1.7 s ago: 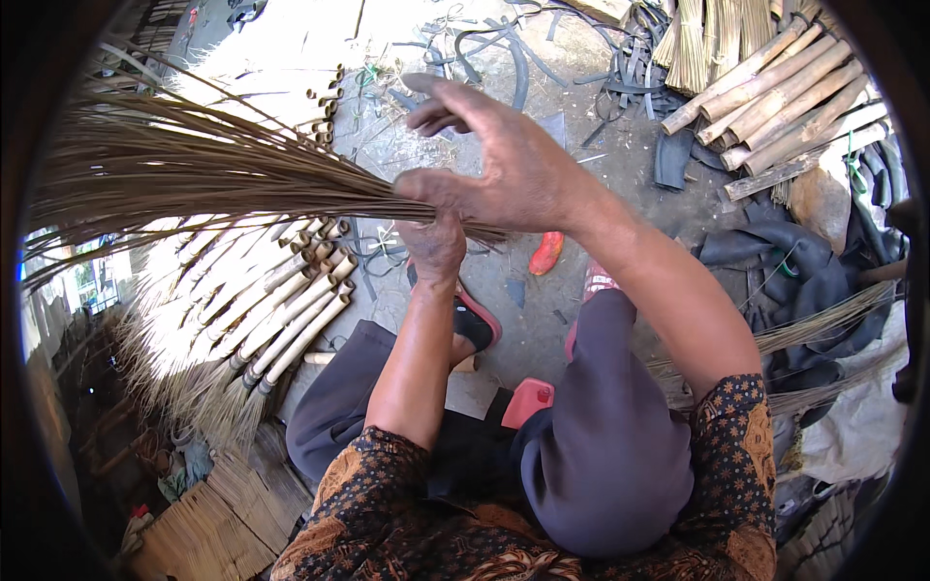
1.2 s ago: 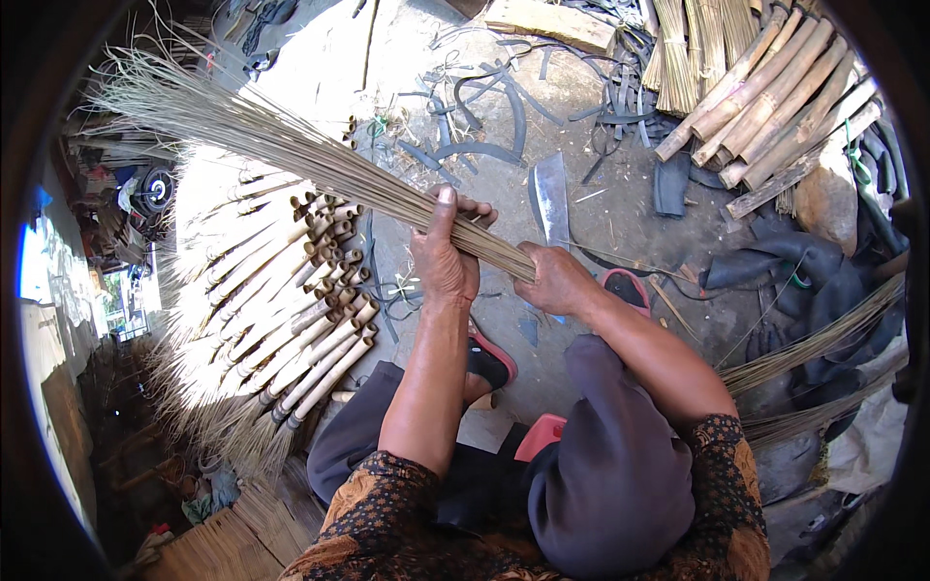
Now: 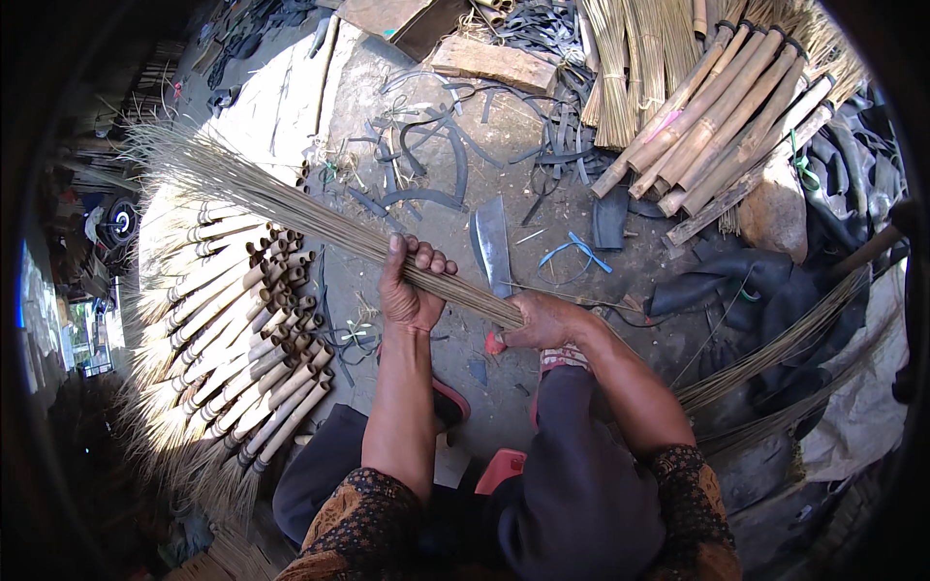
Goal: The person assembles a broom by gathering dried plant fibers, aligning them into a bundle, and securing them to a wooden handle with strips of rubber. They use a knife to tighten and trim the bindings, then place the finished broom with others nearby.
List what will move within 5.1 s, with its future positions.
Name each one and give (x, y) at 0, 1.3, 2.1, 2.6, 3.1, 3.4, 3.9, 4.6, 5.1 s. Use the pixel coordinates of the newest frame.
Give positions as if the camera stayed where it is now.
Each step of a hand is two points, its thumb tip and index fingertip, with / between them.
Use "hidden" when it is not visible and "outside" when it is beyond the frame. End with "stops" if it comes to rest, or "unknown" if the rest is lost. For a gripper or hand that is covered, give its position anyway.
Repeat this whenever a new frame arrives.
bundle of dried plant fibers: (327, 222) (291, 234) (290, 237) (271, 259) (360, 245) (403, 158) (523, 110) (426, 133) (344, 204)
wooden broom handle with fiber tuft: (748, 182) (746, 183) (754, 171) (520, 241) (553, 258) (529, 263) (515, 259) (465, 269) (503, 282)
left hand: (393, 236)/(413, 253) (375, 245)/(388, 268) (376, 246)/(390, 272) (349, 251)/(367, 275) (432, 237)/(451, 253) (458, 255)/(480, 244) (456, 225)/(469, 236) (376, 235)/(423, 225) (464, 227)/(452, 223)
right hand: (496, 350)/(497, 327) (682, 228)/(690, 229) (703, 232)/(694, 237) (614, 312)/(633, 293) (546, 313)/(560, 250) (528, 298)/(533, 275) (576, 283)/(585, 273) (517, 286)/(533, 267) (488, 282)/(512, 253)

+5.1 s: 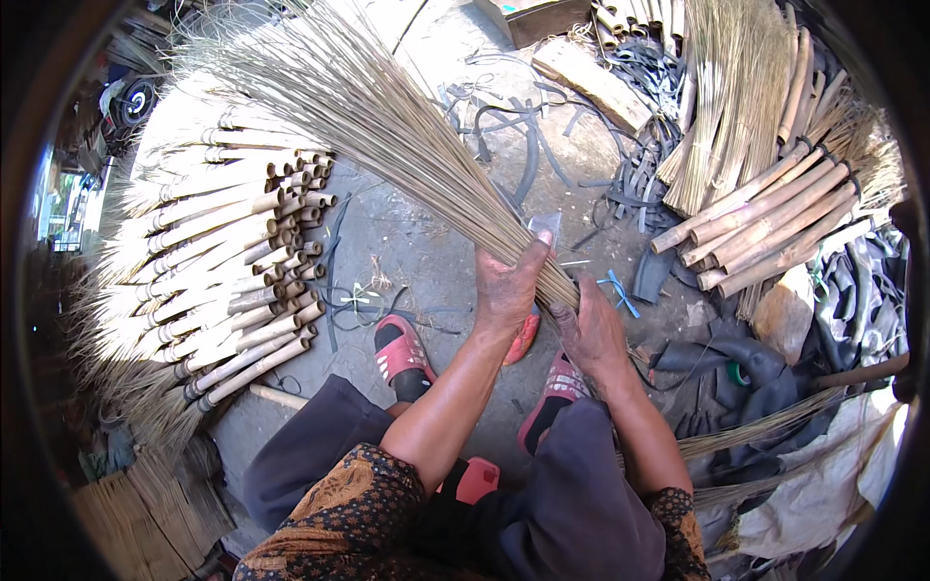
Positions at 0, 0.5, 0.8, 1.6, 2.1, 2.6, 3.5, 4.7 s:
bundle of dried plant fibers: (421, 163) (452, 159) (473, 178) (480, 185) (482, 185) (496, 174) (511, 161) (413, 175)
wooden broom handle with fiber tuft: (552, 302) (565, 315) (572, 322) (572, 333) (570, 330) (572, 329) (575, 324) (572, 304)
left hand: (546, 238)/(531, 228) (564, 250)/(547, 224) (569, 257)/(538, 209) (568, 259)/(539, 210) (568, 264)/(553, 225) (576, 256)/(569, 235) (577, 242)/(559, 220) (391, 161)/(334, 83)
right hand: (547, 300)/(572, 278) (542, 306)/(559, 265) (535, 324)/(546, 261) (531, 326)/(530, 278) (539, 331)/(530, 280) (545, 315)/(542, 282) (540, 300)/(548, 274) (511, 283)/(524, 259)

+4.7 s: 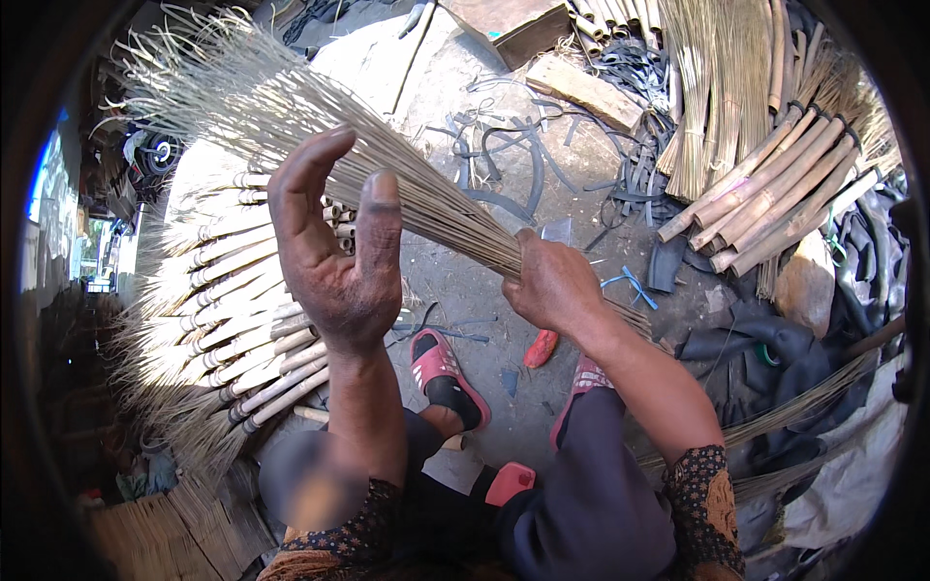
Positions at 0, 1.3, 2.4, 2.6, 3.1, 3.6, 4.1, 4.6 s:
bundle of dried plant fibers: (421, 196) (424, 337) (431, 353) (434, 354) (429, 351) (448, 358) (459, 351) (461, 340)
wooden broom handle with fiber tuft: (581, 298) (483, 211) (511, 216) (512, 219) (497, 208) (551, 192) (545, 223) (548, 220)
black rubber strip: hidden hidden (445, 319) (451, 327) (460, 337) (466, 338) (454, 308) (477, 340)
left hand: (380, 178)/(333, 129) (428, 357)/(417, 339) (445, 354)/(434, 337) (442, 354)/(426, 325) (445, 356)/(441, 329) (457, 381)/(481, 355) (466, 362)/(456, 336) (478, 348)/(462, 341)
right hand: (518, 281)/(529, 260) (562, 243)/(564, 229) (445, 316)/(456, 328) (445, 321)/(455, 335) (481, 348)/(485, 358) (462, 307)/(451, 292) (439, 315)/(461, 328) (489, 357)/(496, 370)

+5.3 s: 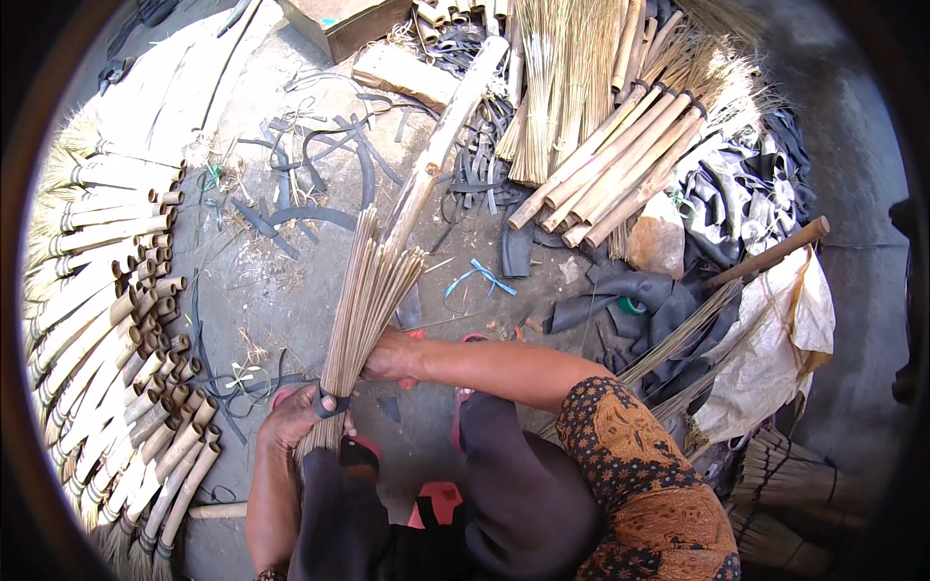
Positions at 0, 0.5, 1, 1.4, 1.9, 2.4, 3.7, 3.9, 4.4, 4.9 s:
bundle of dried plant fibers: (331, 399) (324, 384) (315, 369) (316, 370) (328, 377) (325, 386) (315, 390) (317, 391) (319, 397) (319, 398)
wooden broom handle with fiber tuft: (421, 182) (389, 231) (325, 208) (328, 212) (352, 227) (357, 228) (378, 248) (379, 250) (376, 261) (377, 260)
machete with red handle: (410, 308) (410, 308) (410, 308) (410, 308) (410, 308) (410, 308) (482, 279) (458, 255) (401, 319) (388, 349)
black rubber strip: (331, 404) (327, 384) (310, 372) (312, 366) (329, 366) (326, 382) (333, 418) (335, 425) (339, 421) (342, 417)
left hand: (332, 399)/(350, 395) (340, 398)/(315, 372) (318, 367)/(310, 370) (320, 369)/(321, 364) (342, 367)/(340, 369) (338, 364)/(322, 367) (343, 384)/(318, 368) stops
right hand: (342, 367)/(329, 359) (323, 370)/(313, 358) (333, 398)/(336, 389) (328, 385)/(329, 366) (350, 374)/(357, 359) (327, 412)/(352, 422) (479, 303)/(481, 299) (462, 276)/(466, 281) (425, 321)/(435, 316) (419, 348)/(427, 342)

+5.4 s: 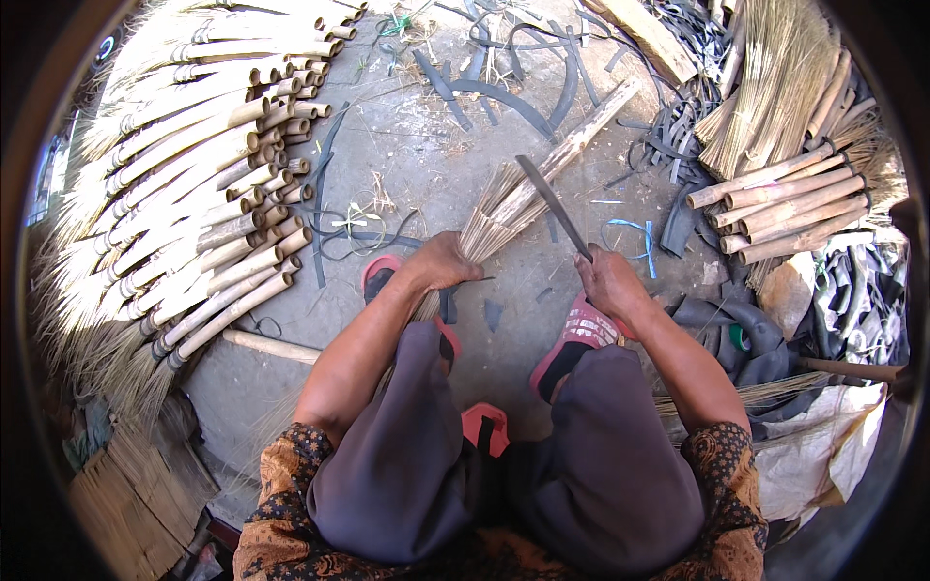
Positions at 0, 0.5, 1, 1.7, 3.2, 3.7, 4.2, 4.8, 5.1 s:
bundle of dried plant fibers: (436, 276) (425, 278) (431, 292) (432, 295) (426, 300) (405, 292) (422, 302) (390, 301) (419, 307)
machete with red handle: (570, 229) (574, 218) (536, 266) (578, 216) (541, 254) (524, 252) (578, 219) (533, 240) (542, 270)
black rubber strip: (448, 298) (437, 303) (426, 308) (459, 295) hidden hidden hidden hidden hidden
left hand: (479, 274)/(475, 259) (461, 278)/(455, 255) (471, 282)/(461, 257) (472, 286)/(473, 262) (474, 282)/(477, 255) (466, 273)/(438, 236) (465, 271)/(461, 245) (463, 273)/(432, 238) (467, 276)/(458, 255)
right hand: (574, 269)/(581, 268) (579, 244)/(586, 246) (562, 283)/(571, 279) (594, 251)/(602, 251) (572, 276)/(580, 272) (551, 274)/(561, 271) (582, 251)/(591, 251) (552, 263)/(560, 260) (559, 266)/(569, 263)

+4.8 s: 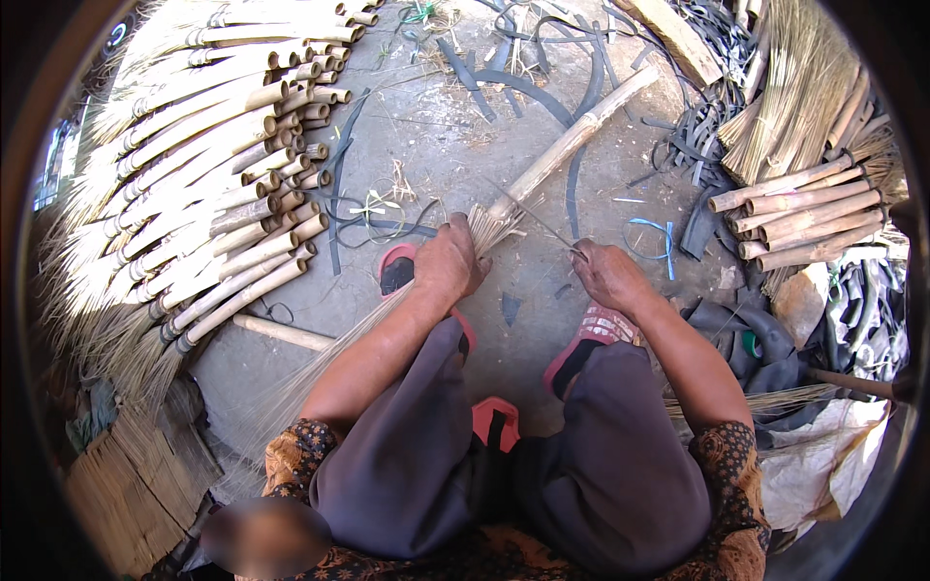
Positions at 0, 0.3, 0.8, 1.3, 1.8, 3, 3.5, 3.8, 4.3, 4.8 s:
bundle of dried plant fibers: (407, 290) (436, 298) (407, 287) (431, 297) (419, 303) (393, 308) (392, 303) (383, 303) (387, 295) (390, 290)
wooden broom handle with fiber tuft: (562, 150) (567, 150) (562, 149) (563, 148) (554, 150) (554, 153) (553, 155) (552, 154) (545, 143) (538, 135)
machete with red handle: (555, 235) (562, 266) (548, 244) (539, 246) (651, 192) (657, 188) stops
black rubber strip: hidden hidden hidden (463, 287) (462, 283) (463, 286) (455, 295) (455, 292) (449, 255) (447, 250)
left hand: (482, 266)/(452, 228) (486, 269)/(477, 247) (480, 259)/(454, 229) (481, 266)/(482, 245) (484, 269)/(483, 259) (480, 264)/(465, 242) (469, 269)/(451, 248) (464, 262)/(448, 253) (458, 260)/(442, 253) (452, 259)/(429, 251)
right hand: (572, 259)/(581, 256) (579, 262)/(589, 260) (563, 267)/(573, 269) (558, 270)/(568, 271) (644, 229)/(657, 176) (484, 230)/(476, 220) (486, 229)/(475, 220) (482, 228)/(471, 219) (654, 194)/(659, 181) (695, 164)/(696, 161)

